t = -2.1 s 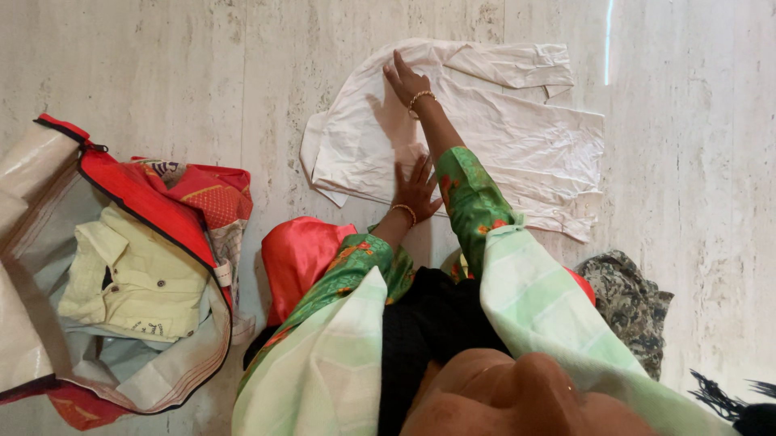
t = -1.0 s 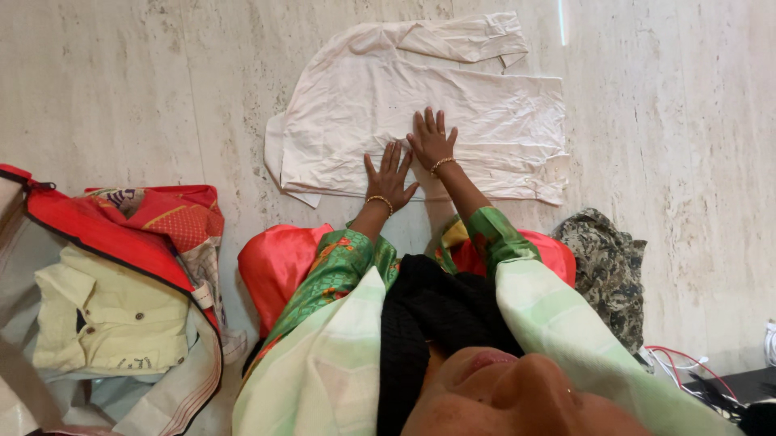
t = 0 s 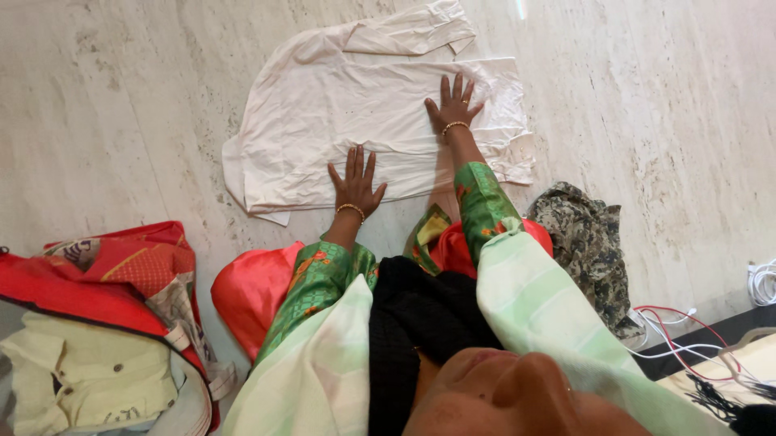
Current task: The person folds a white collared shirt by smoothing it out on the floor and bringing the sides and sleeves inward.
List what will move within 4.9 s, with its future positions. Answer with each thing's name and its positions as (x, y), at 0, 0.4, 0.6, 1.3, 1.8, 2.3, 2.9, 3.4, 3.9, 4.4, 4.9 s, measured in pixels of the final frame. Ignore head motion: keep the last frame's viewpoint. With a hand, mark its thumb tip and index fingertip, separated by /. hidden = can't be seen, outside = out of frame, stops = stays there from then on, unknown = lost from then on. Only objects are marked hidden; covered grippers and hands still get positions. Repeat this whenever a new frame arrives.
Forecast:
left hand: (385, 184)/(371, 152) (383, 183)/(369, 152) (384, 183)/(370, 152) (384, 198)/(370, 167) (387, 197)/(373, 164) (384, 198)/(369, 167) (384, 198)/(370, 166) (383, 196)/(368, 164) (381, 191)/(367, 160) (364, 173)/(354, 141) (300, 149)/(286, 120)
right hand: (426, 102)/(446, 77) (449, 77)/(465, 58) (453, 108)/(467, 86) (469, 68)/(496, 54) (348, 153)/(356, 125) (332, 118)/(354, 84) (344, 107)/(347, 78) (408, 131)/(411, 103) (467, 92)/(490, 74) (364, 151)/(370, 128) (434, 119)/(447, 95)

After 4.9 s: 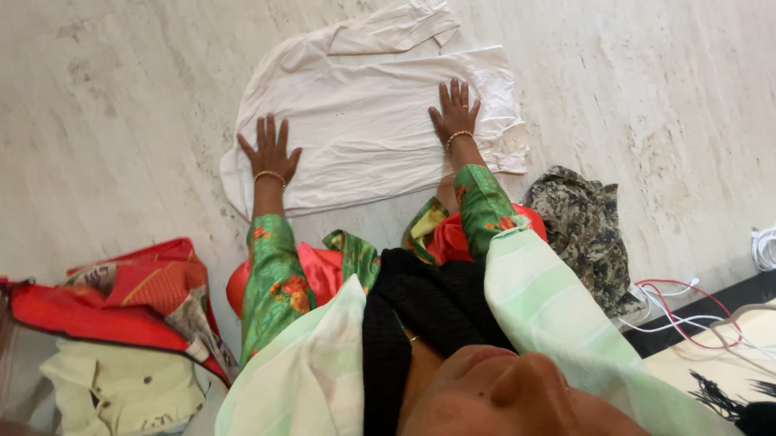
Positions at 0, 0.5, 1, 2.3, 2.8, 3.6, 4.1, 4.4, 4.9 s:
white collared shirt: (373, 116) (373, 116) (369, 116) (367, 145) (369, 144) (375, 155) (376, 162) (377, 159) (382, 158)
left hand: (299, 150)/(282, 122) (263, 120)/(249, 102) (263, 91)/(259, 87) (381, 159)/(375, 132) (397, 169)/(389, 137) (367, 168)/(355, 143) (378, 193)/(359, 167) (375, 199)/(358, 172) (379, 202)/(368, 180)
right hand: (431, 110)/(443, 84) (492, 80)/(510, 56) (473, 67)/(478, 66) (378, 155)/(379, 132) (422, 130)/(434, 112) (394, 131)/(392, 130) (387, 87)/(357, 89) (441, 56)/(407, 44) (522, 121)/(498, 104)

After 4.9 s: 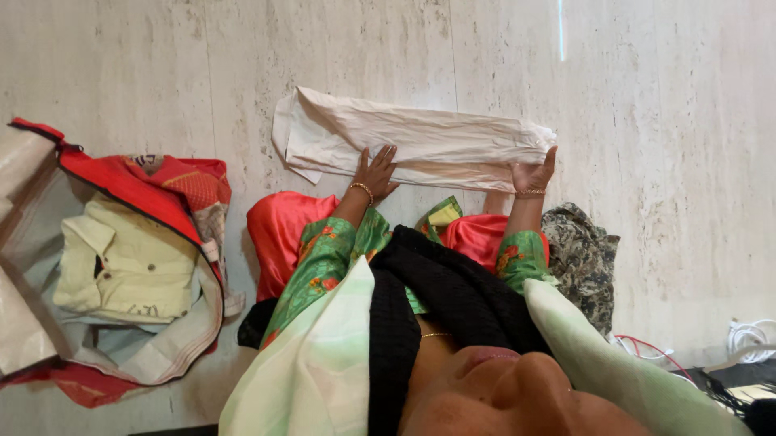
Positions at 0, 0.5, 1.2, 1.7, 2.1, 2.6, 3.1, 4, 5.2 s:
white collared shirt: (415, 143) (416, 145) (420, 143) (412, 137) (410, 138) (403, 141) (410, 133) (408, 138) (386, 129)
left hand: (397, 186)/(393, 163) (396, 187)/(391, 167) (331, 111)/(336, 104) (325, 97)/(323, 95) (321, 88)/(321, 79) (380, 159)/(381, 151) (383, 158)/(381, 148) (330, 120)/(308, 92) (436, 138)/(430, 129)
right hand: (557, 146)/(539, 125) (558, 132)/(546, 129) (549, 133)/(549, 127) (541, 145)/(541, 145) (548, 148)/(546, 148) (534, 142)/(536, 141) (553, 146)/(569, 145) (527, 154)/(559, 152) (463, 144)/(475, 136)

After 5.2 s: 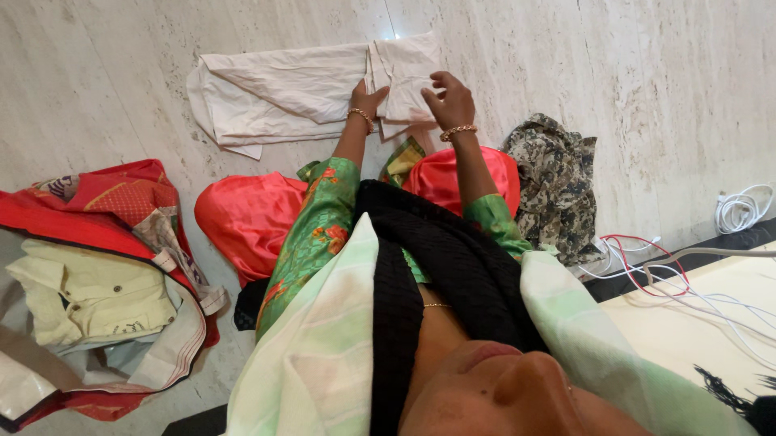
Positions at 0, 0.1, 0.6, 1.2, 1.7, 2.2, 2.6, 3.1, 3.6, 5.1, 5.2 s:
left hand: (391, 86)/(382, 76) (390, 88)/(383, 74) (374, 87)/(363, 57) (384, 75)/(388, 61) (396, 78)/(395, 62) (401, 82)/(397, 80) (398, 88)/(389, 93) (389, 104)/(385, 102) (398, 103)/(396, 78) (414, 125)/(402, 89) (414, 126)/(402, 90)
right hand: (422, 90)/(433, 77) (438, 94)/(448, 84) (390, 107)/(392, 92) (382, 103)/(397, 104) (387, 109)/(398, 102) (381, 114)/(397, 108) (391, 118)/(397, 117) (391, 120)/(394, 118) (417, 93)/(419, 86) (391, 31)/outside (391, 25)/outside

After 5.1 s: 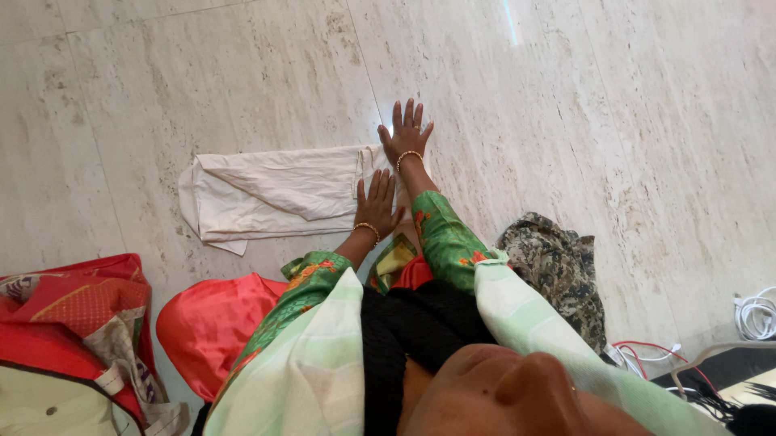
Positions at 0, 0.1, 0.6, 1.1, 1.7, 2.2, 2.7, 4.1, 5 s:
white collared shirt: (315, 191) (315, 191) (315, 191) (315, 191) (315, 191) (315, 191) (315, 191) (324, 186) (329, 178)
left hand: (402, 207)/(390, 176) (402, 208)/(391, 177) (401, 208)/(390, 177) (399, 194)/(393, 164) (400, 188)/(396, 158) (397, 207)/(390, 174) (394, 210)/(387, 175) (398, 219)/(388, 175) (416, 180)/(417, 157)
right hand: (381, 128)/(398, 103) (380, 123)/(398, 99) (382, 104)/(402, 83) (383, 217)/(384, 188) (385, 200)/(404, 176) (405, 196)/(435, 178) (402, 205)/(429, 189) (406, 222)/(407, 195) (424, 162)/(427, 153)

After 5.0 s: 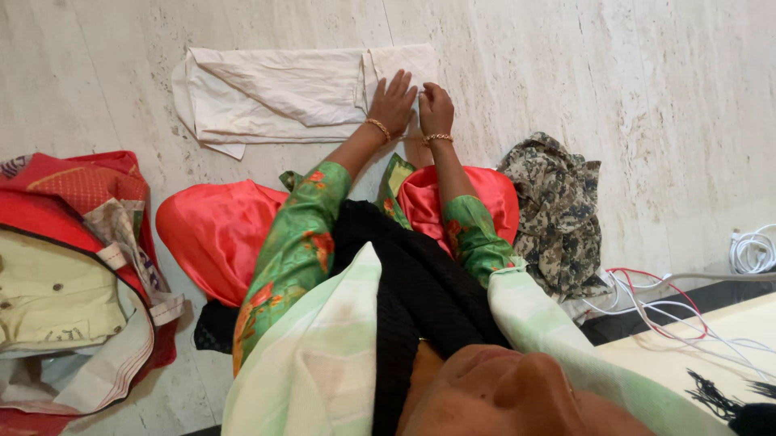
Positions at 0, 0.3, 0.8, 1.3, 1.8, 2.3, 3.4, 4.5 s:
white collared shirt: (315, 94) (308, 104) (322, 98) (359, 105) (356, 109) (357, 107) (333, 108) (314, 96)
left hand: (411, 112)/(414, 86) (414, 116)/(414, 85) (359, 117)/(346, 83) (297, 123)/(269, 99) (324, 114)/(303, 84) (314, 118)/(270, 78) (370, 92)/(389, 98) (348, 112)/(347, 102)
right hand: (421, 93)/(425, 83) (421, 104)/(444, 81) (437, 106)/(443, 100) (469, 107)/(473, 100) (458, 111)/(467, 109) (459, 110)/(466, 110) (407, 108)/(411, 94) (365, 158)/(373, 139)

